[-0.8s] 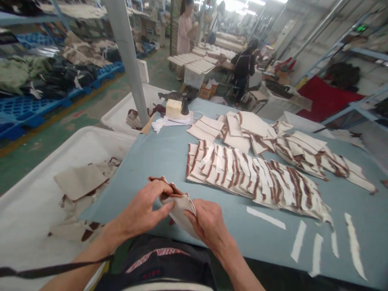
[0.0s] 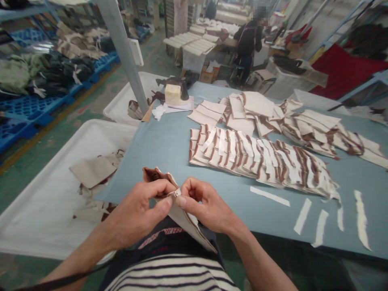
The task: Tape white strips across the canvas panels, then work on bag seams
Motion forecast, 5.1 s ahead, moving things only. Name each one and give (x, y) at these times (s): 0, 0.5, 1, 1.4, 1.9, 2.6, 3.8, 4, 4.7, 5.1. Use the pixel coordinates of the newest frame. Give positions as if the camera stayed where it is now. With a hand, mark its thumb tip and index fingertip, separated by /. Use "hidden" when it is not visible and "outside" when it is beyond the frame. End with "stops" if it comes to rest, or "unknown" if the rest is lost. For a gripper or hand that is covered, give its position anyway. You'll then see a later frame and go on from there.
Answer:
cream canvas bag with brown lining: (179, 209) (180, 211) (180, 215) (180, 215) (182, 214) (184, 219) (187, 215) (178, 201) (167, 187) (172, 177)
left hand: (172, 197)/(178, 208) (171, 198)/(176, 209) (175, 199)/(177, 209) (177, 200)/(178, 207) (180, 196)/(176, 207) (180, 197)/(177, 208) (178, 195)/(177, 202) (177, 191)/(177, 198) (175, 170)/(171, 180) (175, 166)/(171, 178)
right hand: (168, 202)/(187, 202) (172, 203)/(183, 205) (183, 203)/(185, 208) (181, 203)/(184, 208) (181, 199)/(188, 205) (173, 199)/(186, 195) (183, 196)/(183, 198) (181, 195)/(182, 195) (174, 185)/(177, 189) (177, 177)/(180, 180)

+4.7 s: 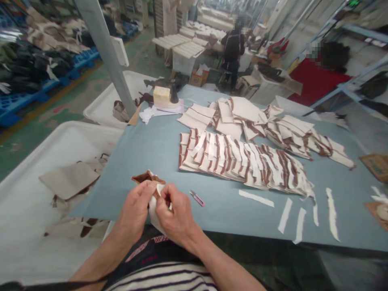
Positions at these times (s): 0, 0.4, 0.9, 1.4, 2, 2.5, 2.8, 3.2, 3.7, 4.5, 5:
cream canvas bag with brown lining: (153, 202) (160, 189) (175, 172) (174, 163) (171, 167) (159, 176) (150, 199) (154, 210) (158, 208) (147, 205) (139, 184)
white tape strip: (199, 145) (199, 145) (199, 145) (198, 148) (195, 148) (183, 148) (194, 173) (180, 187) (178, 205) (164, 192) (153, 179)
left hand: (162, 183)/(158, 193) (163, 177)/(159, 189) (172, 159)/(168, 174) (172, 154)/(168, 170) (166, 156)/(164, 166) (150, 148)/(149, 156) (163, 161)/(162, 163) (168, 175)/(164, 186) (160, 188)/(170, 195) (150, 186)/(145, 197) (144, 171)/(134, 192)
right hand: (161, 199)/(164, 203) (165, 189)/(168, 192) (204, 141)/(204, 144) (201, 139)/(205, 139) (196, 134)/(195, 136) (192, 141)/(190, 149) (191, 152)/(186, 162) (175, 175)/(173, 189) (180, 197)/(175, 208) (163, 180)/(166, 195) (147, 173)/(160, 184)

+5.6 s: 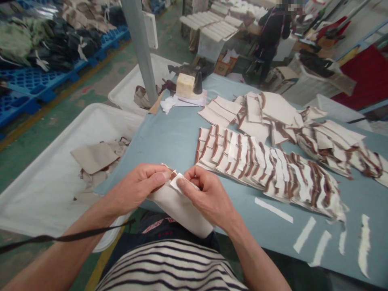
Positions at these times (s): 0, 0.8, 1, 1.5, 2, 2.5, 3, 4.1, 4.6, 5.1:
cream canvas bag with brown lining: (179, 204) (171, 194) (166, 187) (177, 202) (177, 207) (172, 215) (172, 210) (178, 202) (176, 209) (176, 222)
white tape strip: (176, 183) (178, 189) (179, 189) (183, 190) (190, 197) (175, 209) (176, 207) (174, 223) (175, 257) hidden
left hand: (173, 175)/(160, 192) (172, 187)/(172, 193) (173, 187)/(175, 193) (170, 184)/(173, 193) (170, 194)/(172, 197) (164, 192)/(177, 196) (167, 187)/(174, 190) (173, 201)/(155, 216) (177, 232)/(145, 245) unknown
right hand: (177, 181)/(184, 187) (175, 178)/(183, 188) (177, 177)/(183, 189) (188, 167)/(187, 184) (177, 193)/(191, 194) (177, 196)/(184, 197) (186, 197)/(185, 197) (172, 195)/(182, 211) (191, 212)/(184, 203) (205, 187)/(208, 200)

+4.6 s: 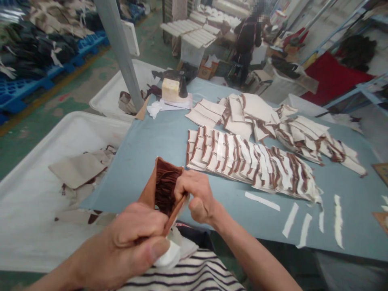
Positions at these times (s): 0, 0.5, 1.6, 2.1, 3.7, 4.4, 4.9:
cream canvas bag with brown lining: (167, 210) (166, 222) (178, 238) (170, 254) (167, 223) (166, 213) (163, 218)
right hand: (181, 210)/(176, 205) (191, 186)/(195, 197) (181, 187)/(192, 190) (161, 208)/(183, 200) (178, 183)/(182, 184) (177, 181)/(183, 190) (177, 180)/(178, 191)

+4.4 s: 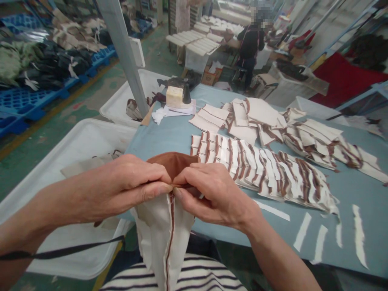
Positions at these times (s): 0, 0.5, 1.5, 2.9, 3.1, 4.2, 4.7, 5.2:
cream canvas bag with brown lining: (165, 222) (161, 228) (165, 247) (186, 239) (186, 242) (176, 235) (175, 242) (165, 232)
left hand: (169, 182)/(163, 197) (166, 192)/(157, 205) (150, 211)/(135, 233) (186, 199)/(177, 208) (187, 203)/(179, 209) (164, 199)/(172, 200) (165, 205)/(174, 201) (167, 204)/(155, 212)
right hand: (176, 189)/(182, 199) (176, 189)/(177, 200) (180, 212)/(190, 201) (168, 226)/(204, 205) (172, 234)/(203, 205) (178, 203)/(181, 203) (176, 207)/(180, 211) (185, 201)/(175, 205)

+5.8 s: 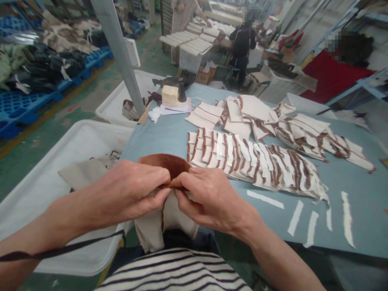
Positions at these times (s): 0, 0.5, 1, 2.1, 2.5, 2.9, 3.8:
cream canvas bag with brown lining: (165, 209) (170, 209) (166, 203) (175, 210) (175, 215) (171, 221) (179, 231)
left hand: (164, 183)/(155, 198) (159, 193)/(156, 210) (133, 182)/(128, 185) (167, 189)/(164, 199) (167, 190)/(163, 201) (165, 193)/(167, 200) (172, 200)/(172, 213)
right hand: (182, 188)/(176, 193) (167, 202)/(175, 191) (177, 183)/(184, 187) (163, 197)/(180, 191) (176, 188)/(177, 191) (168, 194)/(181, 198) (180, 201)/(188, 206)

